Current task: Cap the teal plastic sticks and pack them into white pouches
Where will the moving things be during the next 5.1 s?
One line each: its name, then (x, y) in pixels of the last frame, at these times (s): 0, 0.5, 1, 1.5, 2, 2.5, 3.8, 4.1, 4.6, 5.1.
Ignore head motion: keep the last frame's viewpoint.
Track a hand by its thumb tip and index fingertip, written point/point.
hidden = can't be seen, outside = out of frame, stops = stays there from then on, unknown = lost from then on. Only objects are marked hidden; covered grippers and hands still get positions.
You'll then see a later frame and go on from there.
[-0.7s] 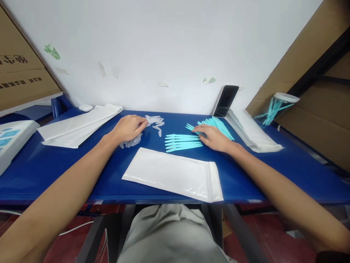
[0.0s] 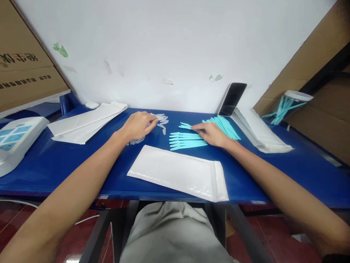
teal plastic stick: hidden hidden hidden (217, 126) (207, 122) (194, 126) stops
left hand: (157, 121)/(155, 126) (173, 131)/(172, 134) (173, 134)/(174, 134) (172, 134)/(173, 134) (172, 134)/(173, 134) (172, 135)/(173, 135) (172, 137)/(174, 133) (172, 140)/(173, 134) stops
right hand: (199, 130)/(189, 130) (192, 133)/(187, 131) (202, 130)/(200, 127) (216, 128)/(214, 126) (208, 122)/(204, 121) (196, 130)/(192, 130) (186, 139)/(179, 132) (186, 138)/(179, 132) (187, 136)/(181, 134) (190, 132)/(186, 129)

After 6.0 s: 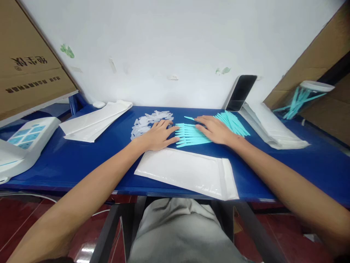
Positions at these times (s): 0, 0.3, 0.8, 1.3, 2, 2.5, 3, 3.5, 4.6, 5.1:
teal plastic stick: (199, 121) (195, 121) (191, 123) stops
left hand: (180, 138)/(180, 129) (179, 138)/(180, 129) (179, 138)/(180, 129) (180, 140)/(181, 129) (180, 139)/(182, 130) (180, 139)/(181, 130) (180, 139)/(181, 131) (180, 139)/(181, 131) (179, 139)/(181, 130) (178, 131)/(180, 132)
right hand: (196, 126)/(193, 121) (193, 129)/(190, 122) (192, 133)/(187, 124) (194, 134)/(190, 123) (192, 137)/(187, 126) (192, 142)/(186, 134) (192, 139)/(185, 130) (191, 141)/(185, 131) (191, 135)/(187, 125) (191, 142)/(186, 127)

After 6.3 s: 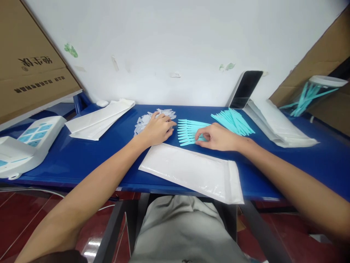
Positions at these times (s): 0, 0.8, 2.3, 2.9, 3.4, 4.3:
white padded pouch: (192, 172) (194, 176) (188, 160) stops
teal plastic stick: (198, 142) (200, 148) (206, 119) (201, 124) (200, 126) (199, 127)
small translucent cap: hidden (171, 126) (179, 121) (180, 122) (182, 125) (186, 126)
left hand: (172, 129)/(175, 127) (172, 127)/(173, 129) (185, 119)/(186, 115) (182, 123)/(184, 120) (185, 126)/(181, 126) (187, 128)/(186, 126)
right hand: (196, 143)/(197, 143) (197, 149)/(202, 150) (205, 121)/(203, 121) (201, 125)/(198, 129) (199, 126)/(198, 132) (198, 127)/(204, 134)

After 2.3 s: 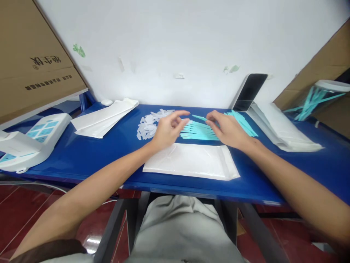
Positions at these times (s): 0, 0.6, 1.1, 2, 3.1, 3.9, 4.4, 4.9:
teal plastic stick: (208, 121) (204, 125) (202, 128) (201, 128) (202, 135) (199, 144) stops
teal plastic stick: (200, 138) (200, 138) (200, 138) (200, 138) (200, 138) (200, 138) (199, 136) (203, 127)
small translucent cap: (182, 121) (183, 122) (185, 126) (189, 127) (188, 134) (186, 142) stops
left hand: (188, 120)/(189, 115) (185, 124)/(187, 121) (188, 126)/(184, 126) (190, 129)/(189, 127) (172, 122)/(173, 119) (173, 127)/(176, 125) (171, 121)/(174, 120) (179, 113)/(174, 109)
right hand: (208, 122)/(205, 123) (204, 126)/(201, 130) (201, 127)/(200, 133) (201, 128)/(206, 135) (196, 137)/(194, 138) (200, 138)/(198, 138) (202, 136)/(201, 139) (202, 128)/(196, 126)

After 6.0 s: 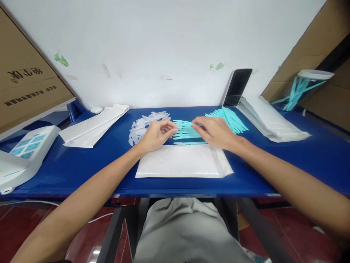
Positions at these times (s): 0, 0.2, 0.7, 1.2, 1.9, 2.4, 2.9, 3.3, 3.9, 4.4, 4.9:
teal plastic stick: (193, 126) (193, 126) (190, 128) (191, 139) (191, 142) stops
teal plastic stick: (191, 137) (191, 137) (191, 137) (191, 137) (190, 137) (193, 129) (193, 123) (194, 121) (196, 119) (193, 121) (191, 132)
small translucent cap: (175, 129) (173, 127) (177, 129) (178, 141) stops
small translucent cap: hidden hidden hidden hidden hidden (168, 127) (172, 123) (174, 120) (175, 124) (176, 122) (177, 132)
left hand: (178, 130)/(176, 131) (175, 128)/(175, 128) (179, 129)/(180, 132) (155, 120)/(157, 120) (165, 127)/(165, 124) (166, 127)/(166, 129) (174, 125)/(174, 125) (175, 123)/(174, 122) (177, 126)/(177, 126) (177, 125)/(176, 126) (172, 123)/(169, 131)
right hand: (194, 125)/(192, 128) (194, 125)/(192, 128) (188, 129)/(187, 133) (192, 135)/(186, 138) (192, 137)/(194, 139) (192, 128)/(191, 129) (194, 125)/(191, 125) (196, 122)/(194, 124) (199, 120)/(196, 122) (197, 122)/(196, 124) (191, 130)/(188, 133)

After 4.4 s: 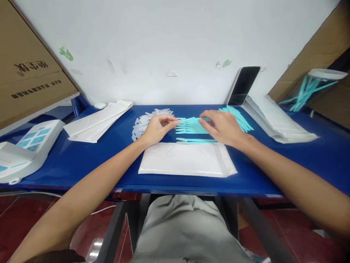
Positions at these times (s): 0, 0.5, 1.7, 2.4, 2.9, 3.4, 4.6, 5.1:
teal plastic stick: (197, 119) (194, 130) (193, 137) stops
teal plastic stick: (194, 132) (194, 132) (194, 132) (196, 121) (196, 121) (194, 122) (193, 134) (192, 133)
small translucent cap: (180, 119) (181, 130) (180, 136) stops
small translucent cap: hidden hidden hidden (174, 122) (176, 119) (179, 122) (180, 133) (179, 133)
left hand: (181, 122)/(179, 124) (176, 120)/(173, 128) (167, 124)/(171, 121) (176, 124)/(173, 123) (179, 121)/(175, 121) (181, 127)/(179, 124) (169, 126)/(171, 121) (168, 124)/(173, 120)
right hand: (201, 120)/(199, 122) (195, 128)/(191, 130) (199, 132)/(199, 134) (199, 123)/(195, 123) (198, 123)/(195, 124) (198, 125)/(194, 124) (194, 134)/(191, 137) (198, 130)/(197, 132)

